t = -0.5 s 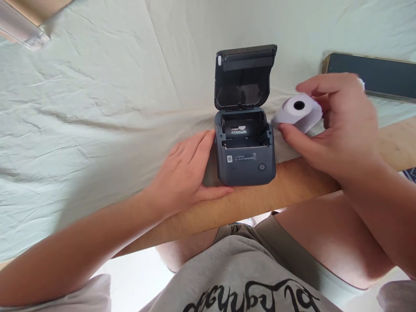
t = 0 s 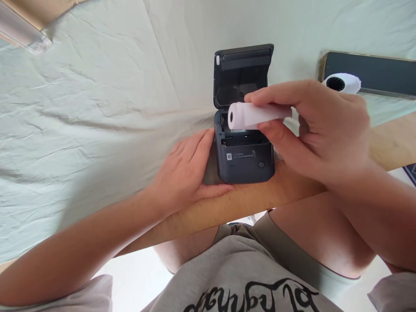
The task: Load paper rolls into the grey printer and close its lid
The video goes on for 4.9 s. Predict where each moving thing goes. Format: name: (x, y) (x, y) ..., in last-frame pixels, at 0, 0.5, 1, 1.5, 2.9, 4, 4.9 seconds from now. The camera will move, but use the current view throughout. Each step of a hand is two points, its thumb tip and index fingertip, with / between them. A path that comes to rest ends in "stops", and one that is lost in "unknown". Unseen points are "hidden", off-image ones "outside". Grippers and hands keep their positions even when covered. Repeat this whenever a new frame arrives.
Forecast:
white paper roll with narrow core: (259, 115) (244, 132) (247, 144) (250, 160) (246, 158) (246, 158) (336, 76)
left hand: (231, 188)/(217, 130) (235, 189)/(220, 127) (232, 184)/(230, 165) (231, 183)/(229, 170) (232, 190)/(222, 131) (231, 186)/(215, 129) (232, 187)/(216, 128)
right hand: (259, 121)/(233, 114) (248, 130)/(250, 138) (265, 124)/(259, 96) (287, 114)/(262, 85) (258, 133)/(245, 116) unknown

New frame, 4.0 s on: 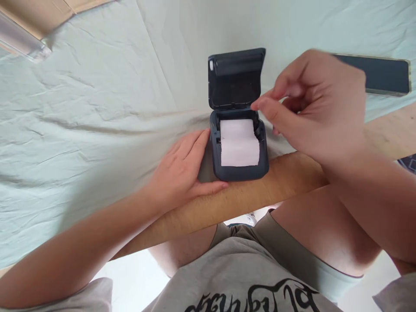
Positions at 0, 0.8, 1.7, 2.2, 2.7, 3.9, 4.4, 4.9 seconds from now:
white paper roll with wide black core: (316, 88) (316, 88) (316, 88) (320, 94) hidden (241, 155) stops
white paper roll with narrow core: (239, 139) (319, 75) (278, 117) stops
left hand: (228, 185)/(211, 130) (230, 186)/(211, 129) (229, 188)/(213, 131) (228, 187)/(214, 132) (228, 188)/(213, 129) (224, 183)/(231, 160) (227, 183)/(230, 155) (223, 181)/(227, 138)

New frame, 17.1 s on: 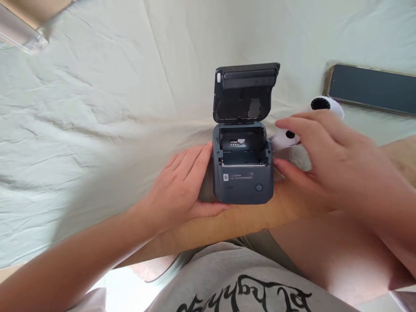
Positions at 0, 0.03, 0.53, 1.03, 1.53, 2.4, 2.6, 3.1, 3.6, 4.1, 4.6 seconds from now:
white paper roll with narrow core: (285, 139) (285, 139) (284, 145) (286, 121) (249, 130) (245, 157) (246, 161) (247, 163) (248, 181) (248, 174) (248, 174)
left hand: (231, 203)/(221, 143) (231, 203)/(221, 142) (231, 204)/(221, 143) (231, 209)/(222, 140) (232, 207)/(222, 143) (231, 206)/(239, 168) (230, 204)/(239, 177) (229, 198)/(233, 174) (233, 194)/(221, 150) (229, 202)/(232, 157) (230, 206)/(224, 147)
right hand: (279, 157)/(273, 130) (278, 155)/(268, 132) (275, 154)/(258, 139) (277, 134)/(251, 111) (246, 135)/(248, 134) (246, 170)/(250, 179) (250, 167)/(257, 171) (256, 141)/(252, 98) unknown

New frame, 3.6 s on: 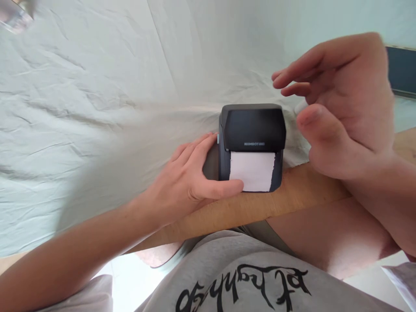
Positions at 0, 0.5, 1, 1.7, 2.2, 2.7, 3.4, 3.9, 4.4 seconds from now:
grey label printer with hinged lid: (252, 147) (251, 148) (251, 148) (247, 137) (241, 139) (242, 137) (242, 133) (242, 134) (243, 130)
white paper roll with narrow core: (252, 170) (252, 163) (252, 163) (252, 163) (252, 163) (252, 163) (252, 163) (252, 163) (248, 134)
left hand: (237, 183)/(224, 139) (233, 190)/(236, 145) (234, 194)/(229, 133) (234, 194)/(218, 129) (235, 186)/(221, 126) (229, 183)/(224, 131) (232, 186)/(217, 133) (232, 187)/(215, 124) (232, 186)/(215, 124)

